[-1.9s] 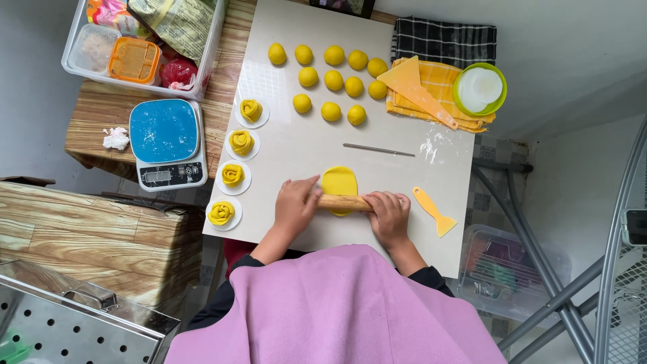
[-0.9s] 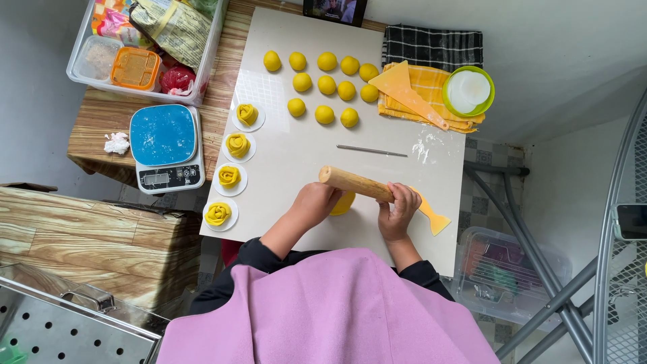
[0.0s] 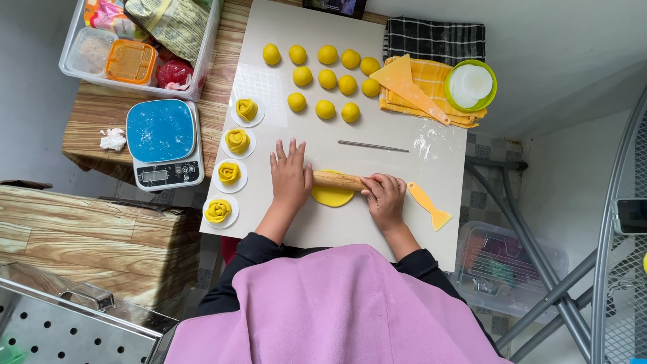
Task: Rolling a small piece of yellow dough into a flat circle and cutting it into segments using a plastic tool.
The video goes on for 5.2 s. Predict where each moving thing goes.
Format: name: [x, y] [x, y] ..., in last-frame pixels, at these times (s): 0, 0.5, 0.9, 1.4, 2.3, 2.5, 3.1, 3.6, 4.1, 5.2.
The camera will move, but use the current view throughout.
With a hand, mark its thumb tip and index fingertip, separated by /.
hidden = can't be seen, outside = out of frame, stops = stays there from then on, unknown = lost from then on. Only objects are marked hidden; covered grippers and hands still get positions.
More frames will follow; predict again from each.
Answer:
wooden rolling pin: [349, 182] [346, 181] [343, 190] [340, 204] [337, 188] [338, 176] [338, 170] [336, 187] [333, 202] [335, 183]
left hand: [309, 164]/[304, 143] [320, 151]/[320, 126] [320, 167]/[310, 146] [317, 195]/[307, 171] [329, 179]/[310, 147] [333, 156]/[310, 123] [331, 143]/[306, 115] [326, 173]/[306, 145] [322, 203]/[306, 175] [324, 172]/[305, 144]
right hand: [360, 192]/[361, 179] [351, 151]/[360, 133] [350, 168]/[360, 146] [347, 198]/[354, 173] [335, 191]/[349, 161] [343, 160]/[353, 137] [342, 150]/[356, 126] [341, 181]/[346, 159] [342, 212]/[346, 189] [340, 177]/[349, 154]

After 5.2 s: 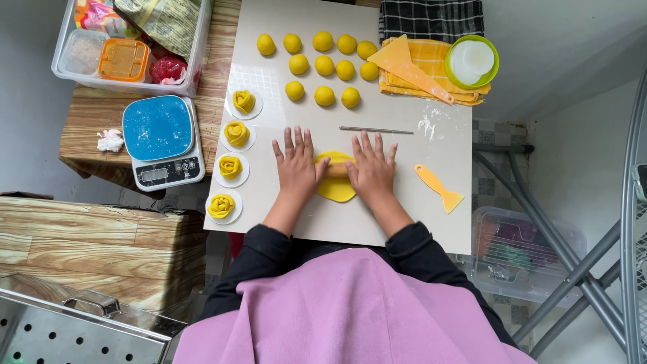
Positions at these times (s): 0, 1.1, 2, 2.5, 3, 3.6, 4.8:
wooden rolling pin: [342, 169] [341, 154] [348, 188] [372, 154] [368, 141] stops
left hand: [330, 158]/[308, 132] [335, 128]/[304, 101] [330, 195]/[306, 165] [333, 173]/[312, 150] [334, 162]/[331, 149] [339, 175]/[337, 172] [339, 170]/[328, 160]
right hand: [346, 162]/[353, 138] [337, 134]/[357, 102] [355, 197]/[353, 177] [380, 167]/[385, 151] [367, 156]/[367, 141] [337, 183]/[340, 168] [357, 180]/[358, 169]

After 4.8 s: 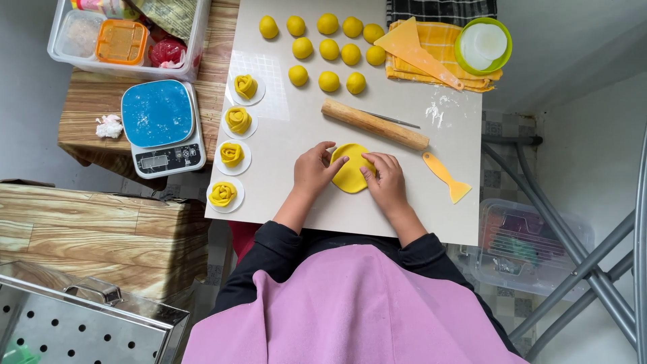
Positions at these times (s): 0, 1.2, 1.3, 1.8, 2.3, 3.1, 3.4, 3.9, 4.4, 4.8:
wooden rolling pin: [375, 124] [375, 124] [375, 124] [375, 124] [375, 124] [375, 124] [375, 124] [355, 149] [350, 174] [355, 185]
left hand: [344, 157]/[332, 146] [346, 184]/[332, 153] [352, 188]/[339, 157] [355, 189]/[341, 157] [314, 167]/[299, 139] [295, 170]/[289, 140] [295, 172]/[289, 141] [312, 170]/[289, 145] [319, 151]/[306, 131] [322, 176]/[312, 152]
right hand: [363, 166]/[363, 156] [397, 130]/[413, 113] [411, 127]/[432, 109] [412, 120]/[433, 108] [330, 210]/[335, 167] [346, 230]/[337, 193] [381, 160]/[389, 134] [372, 163]/[374, 138] [355, 188]/[363, 161] [359, 212]/[369, 181]

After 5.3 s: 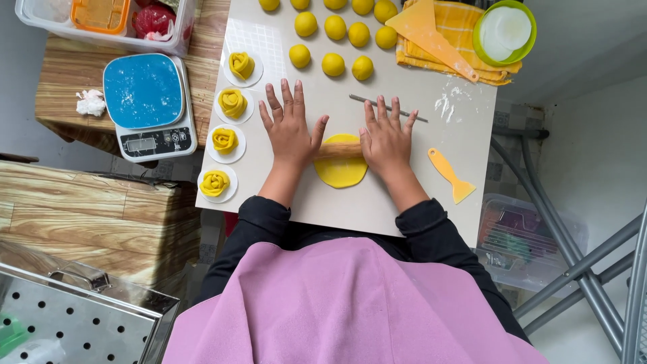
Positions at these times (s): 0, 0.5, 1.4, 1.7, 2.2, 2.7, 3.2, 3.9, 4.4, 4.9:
wooden rolling pin: [348, 151] [344, 132] [353, 176] [345, 151] [343, 154] [387, 167] [423, 158] [429, 150] [430, 148] [411, 149]
flat yellow dough piece: [340, 162] [340, 162] [340, 162] [340, 162] [340, 162] [340, 162] [347, 160] [351, 171] [371, 199] [333, 165]
left hand: [328, 116]/[299, 84] [323, 78]/[294, 46] [331, 186]/[304, 153] [327, 134]/[289, 99] [322, 139]/[285, 106] [315, 150]/[308, 133] [340, 141]/[334, 136] [349, 161]/[348, 159] [352, 175]/[356, 171] [340, 181]/[322, 153]
right hand: [362, 129]/[366, 103] [357, 100]/[373, 63] [355, 201]/[370, 166] [347, 141]/[362, 112] [349, 147]/[360, 118] [396, 180]/[410, 161] [420, 179]/[434, 155] [425, 176]/[438, 153] [425, 176]/[439, 152] [415, 176]/[426, 149]

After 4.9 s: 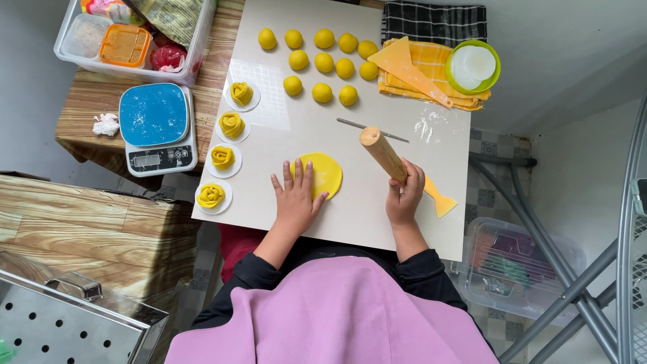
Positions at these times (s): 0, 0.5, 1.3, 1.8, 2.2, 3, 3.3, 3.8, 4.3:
wooden rolling pin: [388, 159] [363, 164] [327, 194] [326, 164] [329, 150] [323, 173] [326, 186] [359, 157] [336, 137]
left hand: [326, 191]/[310, 166] [328, 193]/[299, 161] [299, 176]/[285, 152] [309, 129]/[285, 101] [308, 100]/[281, 72] [308, 157]/[283, 126] [298, 178]/[275, 149] [307, 176]/[283, 152] [308, 176]/[290, 153]
right hand: [393, 183]/[403, 160] [371, 184]/[383, 161] [330, 203]/[332, 182] [327, 147]/[339, 120] [328, 119]/[347, 84] [329, 167]/[339, 141] [332, 198]/[335, 178] [366, 171]/[377, 156] [346, 148]/[353, 133]

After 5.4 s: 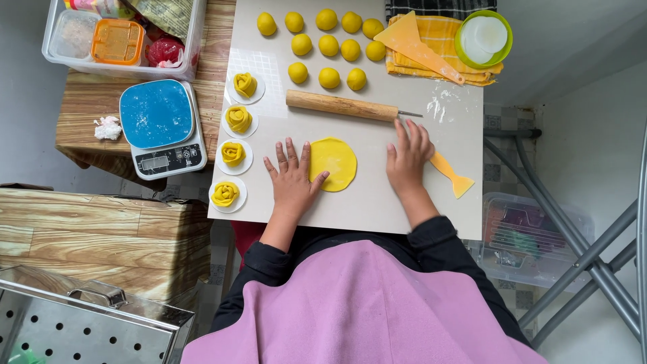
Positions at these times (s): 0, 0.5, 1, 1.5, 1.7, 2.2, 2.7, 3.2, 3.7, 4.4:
small orange plastic scraper: [451, 174] [444, 171] [375, 164] [346, 162] [342, 161] [342, 166] [349, 173] [365, 187] [385, 190] [356, 144]
left hand: [327, 171]/[307, 145] [326, 169]/[301, 141] [337, 203]/[318, 165] [333, 202]/[320, 167] [333, 201]/[319, 167] [332, 200]/[319, 166] [332, 199]/[319, 166] [333, 200]/[320, 167] [332, 201]/[315, 167] [309, 147]/[309, 135]
right hand: [391, 144]/[396, 121] [437, 170]/[445, 164] [372, 163]/[382, 153] [343, 169]/[353, 146] [340, 168]/[345, 148] [338, 169]/[341, 159] [346, 176]/[349, 168] [363, 189]/[366, 186] [379, 191]/[382, 190] [347, 145]/[350, 144]

